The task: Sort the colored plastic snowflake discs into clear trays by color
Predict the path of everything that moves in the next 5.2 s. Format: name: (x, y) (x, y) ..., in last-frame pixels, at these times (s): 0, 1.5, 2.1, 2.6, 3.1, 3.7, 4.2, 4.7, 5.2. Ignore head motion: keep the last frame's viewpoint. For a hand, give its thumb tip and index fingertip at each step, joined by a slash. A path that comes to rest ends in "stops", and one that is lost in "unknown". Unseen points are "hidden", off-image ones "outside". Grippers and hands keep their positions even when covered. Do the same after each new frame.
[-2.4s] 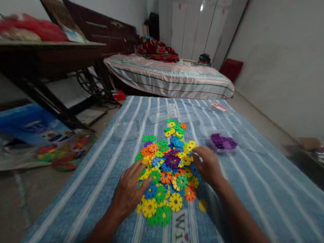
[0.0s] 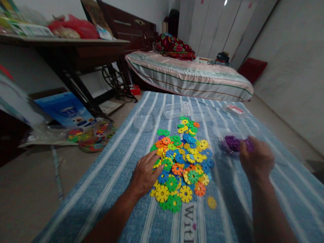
purple snowflake disc: (161, 138) hidden hidden (160, 140) (196, 133) hidden hidden hidden hidden
left hand: (161, 166)/(161, 157) (162, 142)/(162, 143) (161, 140)/(158, 139) (161, 138)/(159, 140) (195, 130)/(195, 130) (180, 135)/(179, 137) (175, 181)/(171, 155) (170, 148)/(170, 139) (166, 154)/(164, 137)
right hand: (242, 141)/(244, 138) (189, 151)/(188, 150) (188, 151)/(187, 149) (188, 151)/(187, 149) (186, 149)/(187, 147) (188, 149)/(187, 148) stops

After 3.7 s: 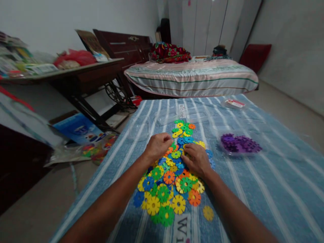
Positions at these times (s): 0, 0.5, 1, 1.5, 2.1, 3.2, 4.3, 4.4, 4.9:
left hand: (171, 141)/(171, 144) (170, 191)/(165, 164) (165, 156)/(165, 146) (159, 163)/(157, 145) (152, 166)/(152, 158) (162, 168)/(168, 165) (151, 160)/(146, 152) (151, 161)/(146, 153) (157, 154)/(154, 148)
right hand: (181, 156)/(182, 154) (183, 157)/(182, 154) (183, 156)/(183, 154) (183, 156)/(183, 154) (183, 157)/(184, 155) (203, 140)/(199, 145) (201, 141)/(199, 143) (196, 143)/(195, 144) (181, 150)/(180, 154)

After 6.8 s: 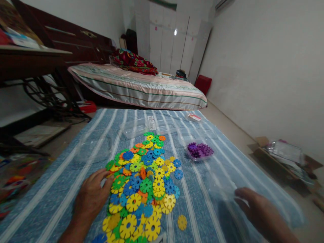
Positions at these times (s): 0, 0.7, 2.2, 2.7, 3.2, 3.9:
clear tray of purple discs: (199, 151) (198, 151) (220, 145) stops
clear plastic tray: (221, 188) (205, 200) (205, 203) (196, 176) (190, 153) (190, 151)
right hand: (238, 200)/(233, 199) (207, 158)/(204, 159) (216, 228)/(212, 220) (210, 182)/(210, 190) (200, 161)/(199, 167) (200, 160)/(196, 158)

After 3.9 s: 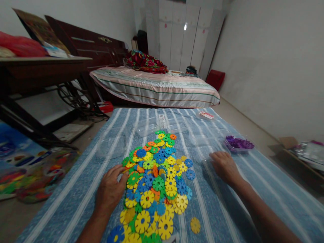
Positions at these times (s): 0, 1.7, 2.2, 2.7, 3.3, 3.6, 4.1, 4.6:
clear plastic tray: (202, 149) (204, 152) (204, 152) (204, 152) (204, 152) (212, 160) (215, 168) (221, 179)

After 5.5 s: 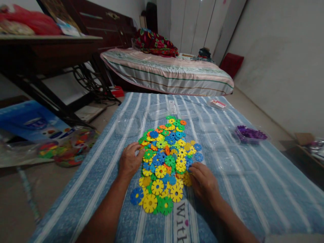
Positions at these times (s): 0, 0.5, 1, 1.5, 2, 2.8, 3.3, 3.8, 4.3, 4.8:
yellow snowflake disc: (187, 179) (190, 178) (190, 179) (190, 179) (192, 182) (206, 171) (234, 159) stops
yellow snowflake disc: hidden hidden hidden hidden hidden (202, 197) (202, 197) (187, 179) (182, 178) hidden
right hand: (192, 175)/(187, 170) (190, 170)/(190, 164) (191, 169)/(189, 163) (191, 175)/(191, 167) (189, 187)/(190, 174) (208, 170)/(207, 171) (207, 172)/(204, 171) (190, 176)/(186, 173) (183, 175)/(181, 173) (184, 176)/(181, 174)

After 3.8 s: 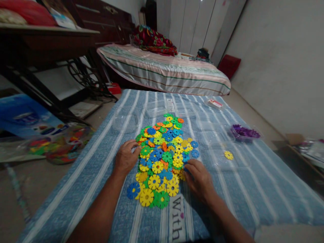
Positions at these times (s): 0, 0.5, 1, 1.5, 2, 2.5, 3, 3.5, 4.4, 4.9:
right hand: (186, 171)/(183, 169) (179, 171)/(177, 169) stops

